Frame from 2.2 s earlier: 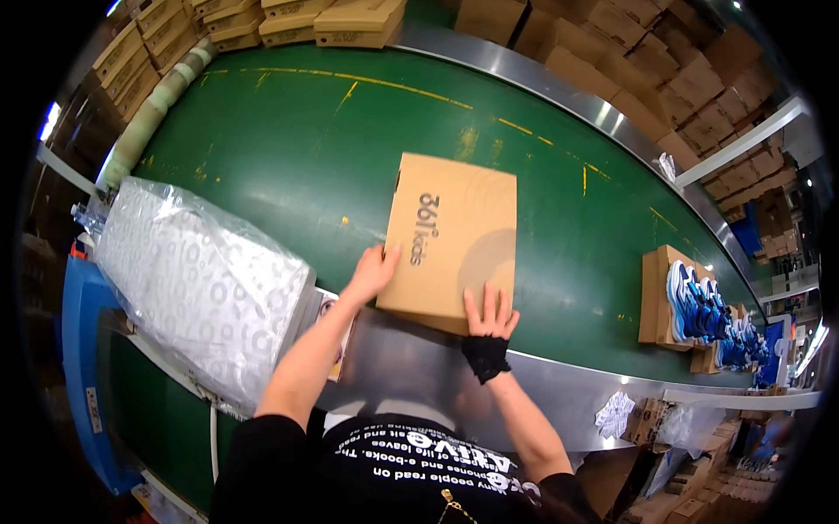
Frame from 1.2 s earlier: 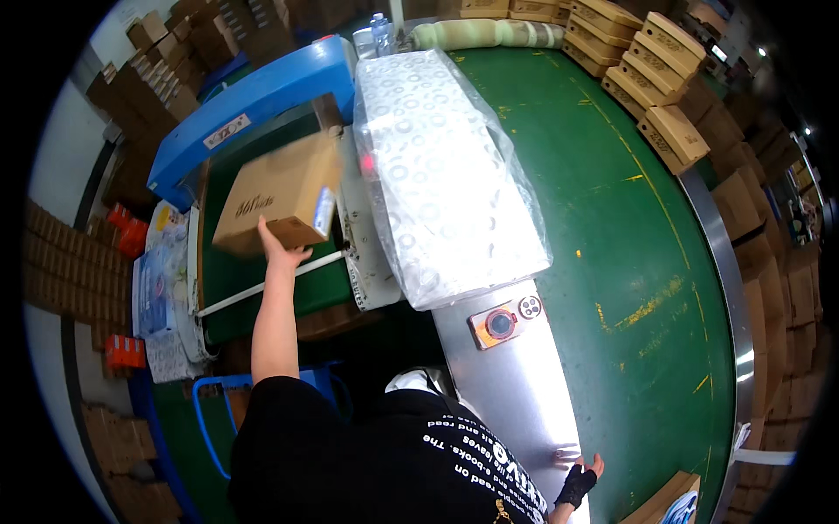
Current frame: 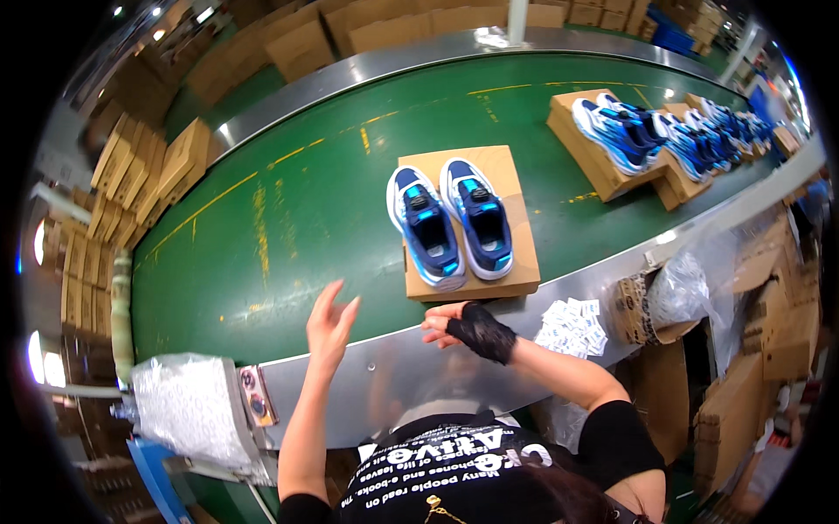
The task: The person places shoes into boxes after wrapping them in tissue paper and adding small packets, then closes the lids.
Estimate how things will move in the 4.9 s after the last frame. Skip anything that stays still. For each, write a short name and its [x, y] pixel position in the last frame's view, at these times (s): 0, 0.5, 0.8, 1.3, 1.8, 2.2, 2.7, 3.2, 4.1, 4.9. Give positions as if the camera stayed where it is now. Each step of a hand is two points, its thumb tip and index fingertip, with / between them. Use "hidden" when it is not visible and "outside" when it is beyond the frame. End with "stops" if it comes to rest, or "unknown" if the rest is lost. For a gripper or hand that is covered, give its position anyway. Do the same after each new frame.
brown 361 kids shoebox: [469, 223] [469, 223] [469, 223] [469, 223] [385, 245] [372, 248] [372, 248] [377, 249] [259, 290] [259, 290]
blue and white left sneaker: [423, 227] [384, 269] [343, 348] [316, 399] stops
blue and white right sneaker: [477, 217] [425, 240] [407, 304] [354, 379] stops
patterned white tissue sheet: hidden hidden hidden hidden hidden hidden hidden hidden [321, 275] [401, 257]
small white packet: hidden hidden hidden hidden hidden hidden [458, 254] [327, 285] hidden hidden
left hand: [352, 307]/[339, 288] [371, 242]/[373, 229] [322, 298]/[324, 287] [313, 416]/[304, 402] [376, 335]/[368, 317] [340, 332]/[333, 320] [236, 376]/[235, 368] [211, 399]/[206, 397] [295, 314]/[274, 284] [252, 294]/[255, 307]
right hand: [441, 307]/[437, 310] [426, 207]/[426, 196] [387, 254]/[390, 247] [375, 370]/[364, 359] [449, 279]/[468, 238] [577, 307]/[588, 300] [456, 272]/[464, 252] [335, 338]/[339, 330] [553, 207]/[570, 201] [432, 319]/[438, 300]

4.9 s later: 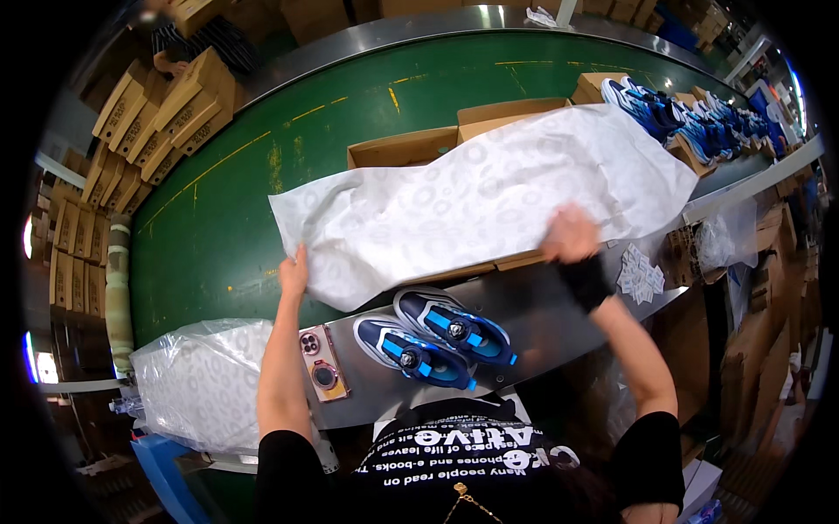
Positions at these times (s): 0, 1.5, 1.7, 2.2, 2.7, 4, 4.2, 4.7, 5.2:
brown 361 kids shoebox: [413, 203] [413, 203] [413, 203] [413, 203] [381, 216] [200, 499] [242, 523] outside hidden
blue and white right sneaker: [455, 326] [455, 326] [449, 329] [316, 221] [403, 201] hidden hidden hidden hidden
patterned white tissue sheet: [478, 203] [406, 197] [390, 200] [390, 200] [390, 200] hidden hidden hidden hidden
left hand: [305, 246]/[301, 263] [383, 266]/[370, 243] [408, 295]/[393, 258] [323, 234]/[324, 233] [333, 240]/[345, 237] [235, 515]/[238, 494] [246, 503]/[268, 494] [336, 282]/[336, 278] [552, 281]/[551, 282]
right hand: [546, 251]/[557, 231] [474, 306]/[471, 272] [485, 356]/[469, 314] [435, 318]/[419, 279] [465, 268]/[465, 246] [531, 252]/[524, 226] [588, 242]/[599, 224] [606, 251]/[613, 251] [560, 290]/[557, 287]

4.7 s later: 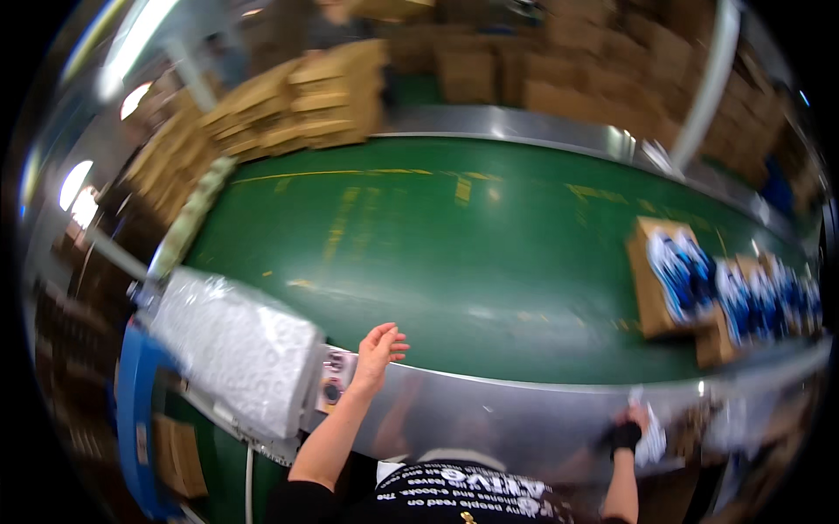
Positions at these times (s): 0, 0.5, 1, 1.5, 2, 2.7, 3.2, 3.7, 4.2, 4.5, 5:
brown 361 kids shoebox: [665, 279] [665, 279] [665, 279] [665, 279] [665, 279] [607, 290] [448, 311] [431, 309] [367, 288] stops
blue and white left sneaker: [671, 276] [671, 276] [671, 276] [671, 275] [546, 386] [504, 448] stops
blue and white right sneaker: [697, 270] [697, 270] [697, 270] [701, 270] [591, 351] [501, 409] stops
patterned white tissue sheet: hidden hidden hidden hidden hidden hidden hidden [239, 345] [237, 313] [375, 305] [488, 324]
small white packet: hidden [545, 435] [534, 431] [525, 412] [496, 329] [568, 327] [419, 349] [399, 349] [399, 349] hidden hidden
left hand: [390, 331]/[391, 327] [567, 414]/[566, 414] [547, 435]/[545, 433] [538, 415]/[535, 413] [512, 333]/[511, 336] [574, 337]/[568, 329] [425, 343]/[419, 334] [281, 381]/[270, 370] [260, 301]/[270, 302] [472, 310]/[466, 277] [398, 320]/[389, 284]
right hand: [630, 405]/[637, 407] [570, 424]/[570, 421] [596, 418]/[599, 400] [673, 308]/[683, 284] [581, 424]/[594, 402] [639, 313]/[641, 290] [624, 335]/[635, 323] [465, 372]/[459, 358] [404, 386]/[408, 338] [504, 312]/[519, 296] [669, 360]/[677, 366]

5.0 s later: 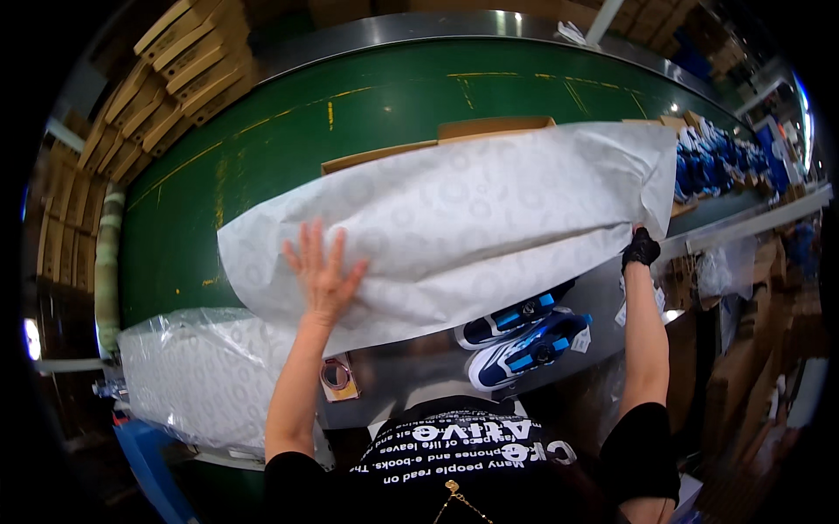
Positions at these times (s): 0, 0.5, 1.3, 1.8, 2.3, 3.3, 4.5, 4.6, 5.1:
brown 361 kids shoebox: [393, 210] [393, 210] [393, 210] [393, 210] [393, 210] [393, 210] [368, 228] [359, 228] [219, 411]
blue and white left sneaker: [527, 351] [526, 352] [463, 199] [348, 241] [341, 248] hidden hidden hidden hidden
blue and white right sneaker: [511, 318] [511, 318] [511, 318] [511, 318] [511, 318] [340, 267] hidden hidden hidden
patterned white tissue sheet: [446, 229] [406, 211] [371, 206] [376, 212] [384, 220] [394, 227] hidden hidden hidden
left hand: [362, 262]/[338, 227] [338, 252]/[297, 226] [309, 213]/[279, 181] [218, 303]/[160, 290] [339, 267]/[330, 247] [342, 318]/[316, 282] [345, 270]/[344, 270] [331, 255]/[349, 258] [238, 490]/[236, 465]
right hand: [640, 220]/[647, 224] [551, 364]/[556, 342] [493, 208]/[496, 228] [358, 256]/[366, 263] [481, 226]/[501, 190] [430, 350]/[423, 333] [452, 281]/[420, 264] [451, 269]/[413, 243] [426, 318]/[388, 291]

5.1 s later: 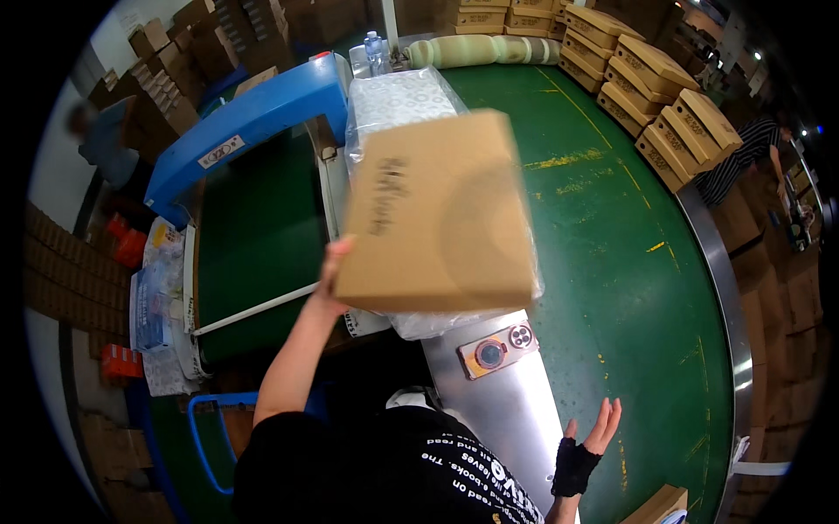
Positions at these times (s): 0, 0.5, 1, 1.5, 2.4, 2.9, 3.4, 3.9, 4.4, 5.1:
brown 361 kids shoebox: [437, 214] [237, 191] [237, 191] [237, 191] [237, 191] [237, 191] [237, 191] [237, 191] [237, 191] hidden
brown 361 kids shoebox: [659, 507] [649, 517] [642, 523] [634, 473] [634, 473] [640, 471] [628, 443] [626, 435] [627, 434] [647, 445]
blue and white left sneaker: outside outside outside outside [611, 459] [516, 423] stops
blue and white right sneaker: outside outside outside outside [613, 489] [538, 443] stops
patterned white tissue sheet: hidden hidden hidden hidden hidden hidden hidden [455, 209] [456, 210] [625, 314]
small white packet: outside outside outside outside outside outside outside [601, 495] [622, 409] [622, 409]
left hand: [358, 236]/[387, 234] [451, 223]/[451, 226] [575, 446]/[581, 433] [643, 480]/[661, 474] [591, 437]/[592, 436] [589, 462]/[598, 448] [583, 463]/[588, 445] [471, 273]/[467, 268] [463, 258]/[460, 225] [619, 285]/[616, 283]
right hand: [579, 430]/[610, 403] [533, 468]/[551, 459] outside [638, 518]/[650, 518] [599, 495]/[608, 493] [594, 484]/[627, 479] [536, 522]/[556, 521] [595, 489]/[608, 488] [580, 437]/[581, 433] [576, 434]/[620, 417]

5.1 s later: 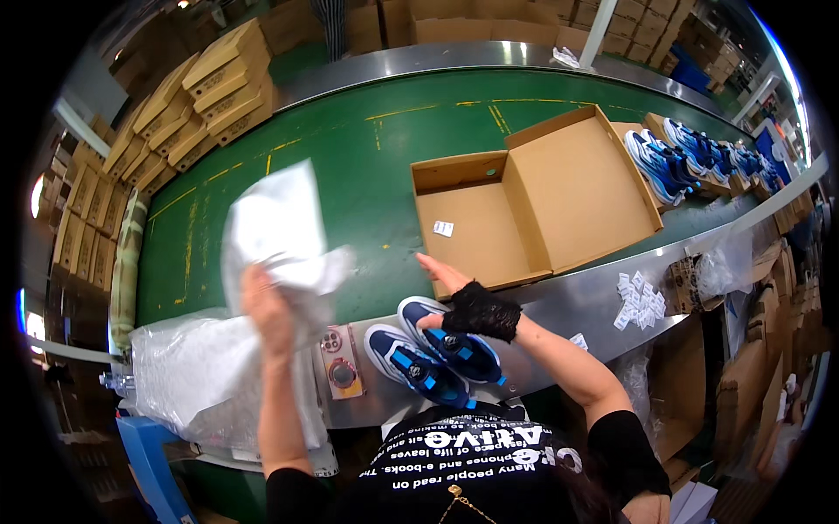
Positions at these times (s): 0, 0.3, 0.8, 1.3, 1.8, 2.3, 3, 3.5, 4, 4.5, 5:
brown 361 kids shoebox: [475, 220] [475, 220] [475, 220] [475, 220] [475, 220] [475, 220] [475, 220] [475, 220] [400, 222] [396, 228] [257, 325]
blue and white left sneaker: [413, 364] [413, 364] [413, 364] [413, 364] [387, 357] [422, 235] hidden hidden hidden hidden hidden
blue and white right sneaker: [452, 341] [452, 341] [452, 341] [452, 341] [452, 341] [452, 341] [452, 341] [434, 302] [400, 208] hidden hidden
patterned white tissue sheet: [269, 288] [428, 213] [530, 194] [522, 208] [494, 204] [473, 196] [457, 212] [449, 211] [416, 218] hidden hidden
left hand: [260, 273]/[267, 266] [513, 201]/[494, 171] [351, 247]/[335, 247] [350, 249]/[338, 255] [323, 252]/[313, 259] [336, 202]/[347, 204] [433, 277]/[419, 250] [412, 312]/[398, 289] [422, 245]/[426, 245] [368, 264]/[370, 266] [242, 405]/[252, 382]
right hand: [425, 322]/[424, 258] [576, 193]/[598, 173] [687, 209]/[711, 199] [564, 250]/[565, 234] [440, 371]/[445, 365] [431, 261]/[438, 253] [539, 310]/[542, 307] [489, 328]/[484, 320] [495, 277]/[502, 260] [461, 289]/[438, 267] [408, 331]/[386, 304]

